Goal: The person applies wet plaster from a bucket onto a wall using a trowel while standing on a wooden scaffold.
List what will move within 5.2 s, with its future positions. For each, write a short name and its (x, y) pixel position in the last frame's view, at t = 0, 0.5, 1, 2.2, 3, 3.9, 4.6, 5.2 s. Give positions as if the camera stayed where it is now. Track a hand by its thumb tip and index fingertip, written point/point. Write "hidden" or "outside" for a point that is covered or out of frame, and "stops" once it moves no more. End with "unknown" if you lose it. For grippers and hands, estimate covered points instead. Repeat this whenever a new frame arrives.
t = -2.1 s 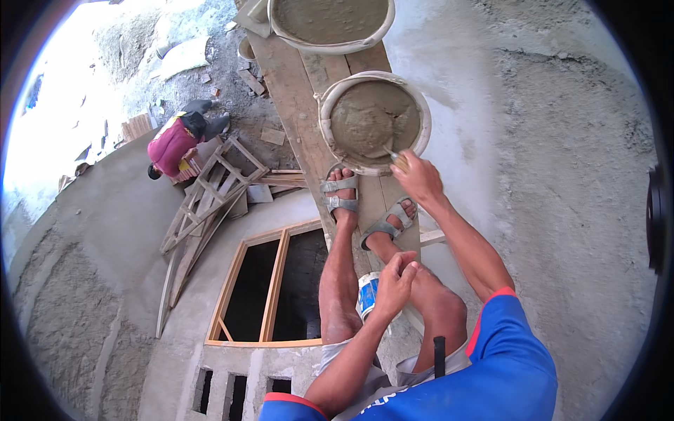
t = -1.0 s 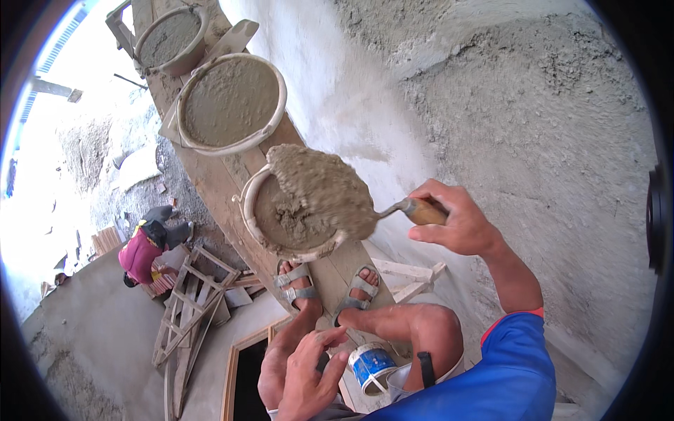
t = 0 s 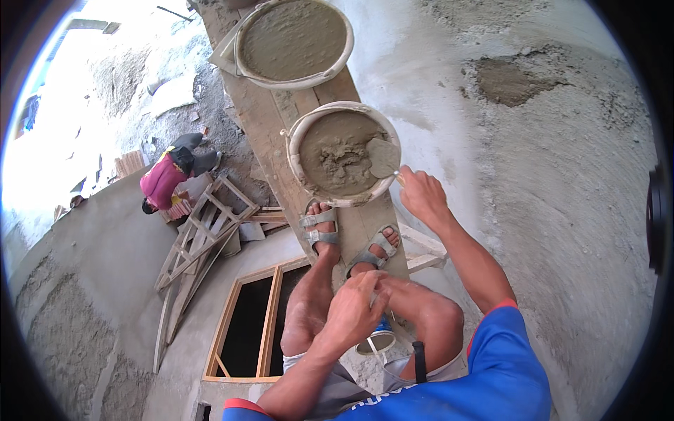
metal trowel with wooden handle: (388, 163) (366, 173) (400, 183) (399, 157) (364, 169) (485, 190) (353, 174) (366, 173)
left hand: (386, 294)/(381, 278) (387, 294)/(383, 277) (392, 280)/(388, 266) (395, 294)/(392, 279) (387, 292)/(382, 275) (390, 282)/(385, 268) (385, 300)/(380, 286) (380, 290)/(375, 277)
right hand: (406, 188)/(405, 176) (392, 200)/(394, 186) (436, 225)/(445, 207) (421, 187)/(422, 175) (391, 202)/(396, 189) (495, 238)/(499, 219) (362, 194)/(363, 182) (393, 209)/(397, 192)

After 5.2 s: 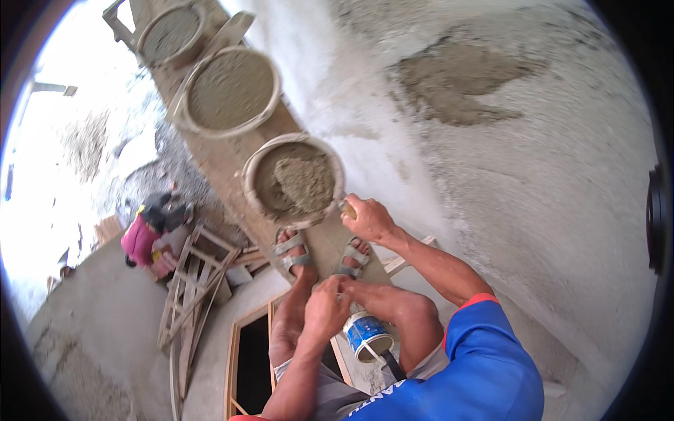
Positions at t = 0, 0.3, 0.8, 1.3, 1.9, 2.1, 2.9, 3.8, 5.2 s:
metal trowel with wooden handle: (316, 193) (368, 231) (586, 158) (332, 168) (318, 192) (320, 194) hidden (324, 188) (478, 172)
left hand: (351, 292)/(345, 282) (349, 275)/(342, 263) (352, 276)/(344, 269) (360, 295)/(353, 288) (364, 294)/(357, 285) (363, 290)/(355, 282) (346, 267)/(338, 261) (302, 217)/(295, 212) (278, 212)/(283, 212)
right hand: (347, 218)/(348, 203) (436, 277)/(439, 242) (578, 210)/(579, 186) (362, 190)/(357, 180) (345, 215)/(344, 201) (361, 219)/(361, 204) (641, 166)/(638, 144) (339, 195)/(334, 188) (484, 184)/(486, 171)

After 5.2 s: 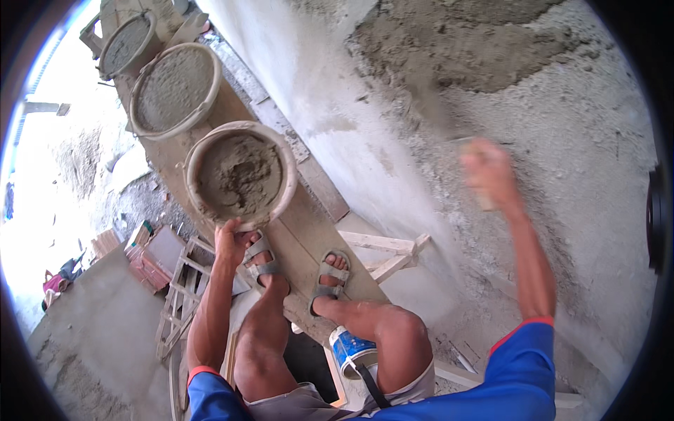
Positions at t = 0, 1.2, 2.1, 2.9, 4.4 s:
metal trowel with wooden handle: (463, 142) (288, 223) (490, 134) (348, 247) hidden
white plaster bucket: (240, 176) (266, 211) (269, 206) (309, 255) (252, 291)
left hand: (236, 216)/(243, 216) (252, 244)/(254, 237) (243, 240)/(245, 229) (264, 298)/(260, 257) (229, 332)/(222, 298)
right hand: (472, 156)/(475, 142) (319, 245)/(318, 230) (530, 198)/(528, 179) (383, 270)/(373, 239) unknown

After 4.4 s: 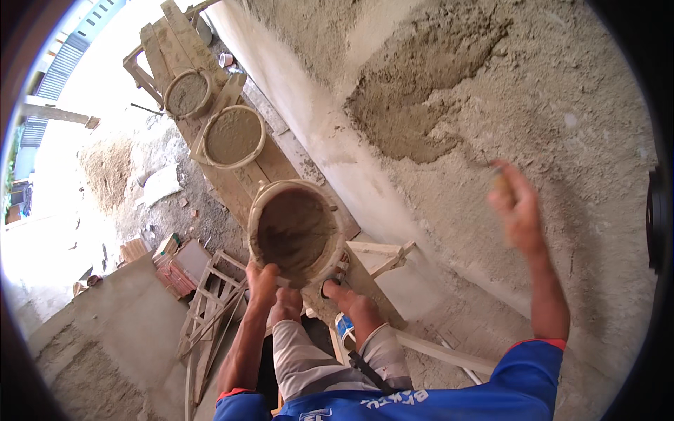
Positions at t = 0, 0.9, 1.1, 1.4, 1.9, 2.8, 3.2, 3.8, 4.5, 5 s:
metal trowel with wooden handle: (484, 163) (343, 235) (345, 218) (350, 215) (525, 173) (347, 230) (350, 218) (361, 215) (378, 217) (354, 239)
white plaster bucket: (295, 233) (338, 217) (335, 213) (333, 205) (338, 209) (348, 213) (341, 209) (324, 223) (347, 219) (355, 216)
left hand: (276, 267)/(273, 251) (316, 241)/(314, 227) (313, 234)/(312, 225) (309, 230)/(309, 225) (313, 219)/(314, 214) (325, 220)/(329, 214) (317, 216)/(319, 211) (303, 230)/(307, 222) (325, 223)/(330, 220) (331, 220)/(337, 214)
right hand: (490, 197)/(493, 169) (362, 254)/(363, 240) (366, 241)/(367, 227) (386, 241)/(387, 224) (499, 184)/(511, 168) (352, 242)/(353, 232) (362, 241)/(366, 229) (387, 225)/(388, 213) (386, 240)/(385, 228) (356, 249)/(359, 237)

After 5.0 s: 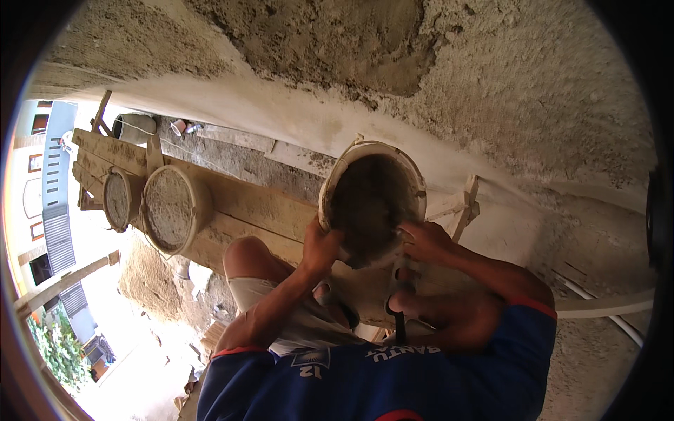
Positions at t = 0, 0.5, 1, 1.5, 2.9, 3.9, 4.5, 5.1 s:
metal trowel with wooden handle: (395, 230) (390, 202) (413, 163) (402, 202) (386, 227) (406, 181) (375, 222) (352, 207)
white plaster bucket: (372, 203) (367, 197) (351, 218) (360, 209) (360, 195) (363, 210) (362, 205) (332, 207)
left hand: (340, 232)/(344, 216) (337, 224)/(341, 213) (322, 245)/(326, 236) (330, 235)/(337, 228) (331, 229)/(334, 213) (334, 236)/(338, 216) (331, 235)/(332, 216) (311, 240)/(311, 226)
right hand: (405, 244)/(400, 224) (433, 230)/(429, 207) (461, 179)/(454, 157) (452, 220)/(442, 203) (454, 254)/(451, 224) (439, 204)/(429, 191) (407, 236)/(402, 217) (413, 222)/(409, 200)

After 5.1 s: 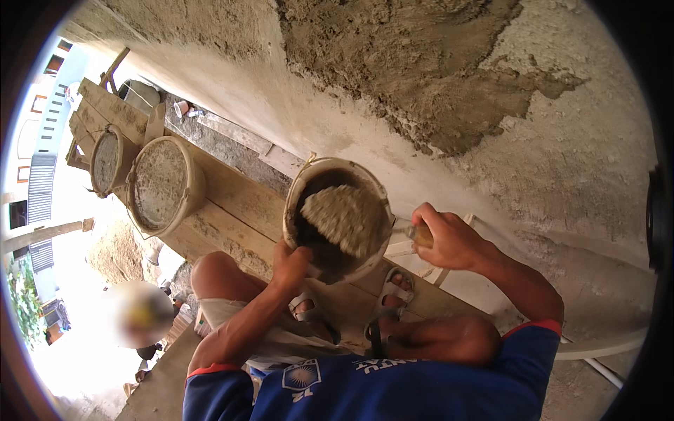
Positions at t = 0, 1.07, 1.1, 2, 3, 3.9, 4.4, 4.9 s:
metal trowel with wooden handle: (363, 223) (392, 217) (397, 217) (446, 134) (475, 83) (403, 248) (391, 236) (414, 269)
white plaster bucket: (337, 220) (335, 222) (337, 223) (352, 227) (346, 250) (386, 222) (390, 228) (378, 216)
left hand: (309, 250)/(311, 236) (306, 254)/(310, 238) (307, 253)/(311, 237) (321, 253)/(324, 232) (316, 277)/(319, 255) (358, 238)/(353, 197) (354, 248)/(357, 230) (346, 248)/(351, 228)
right hand: (423, 249)/(422, 227) (432, 246)/(427, 227) (436, 243)/(432, 224) (476, 168)/(479, 150) (485, 128)/(484, 107) (414, 262)/(408, 246) (415, 261)/(416, 245) (468, 287)/(465, 266)

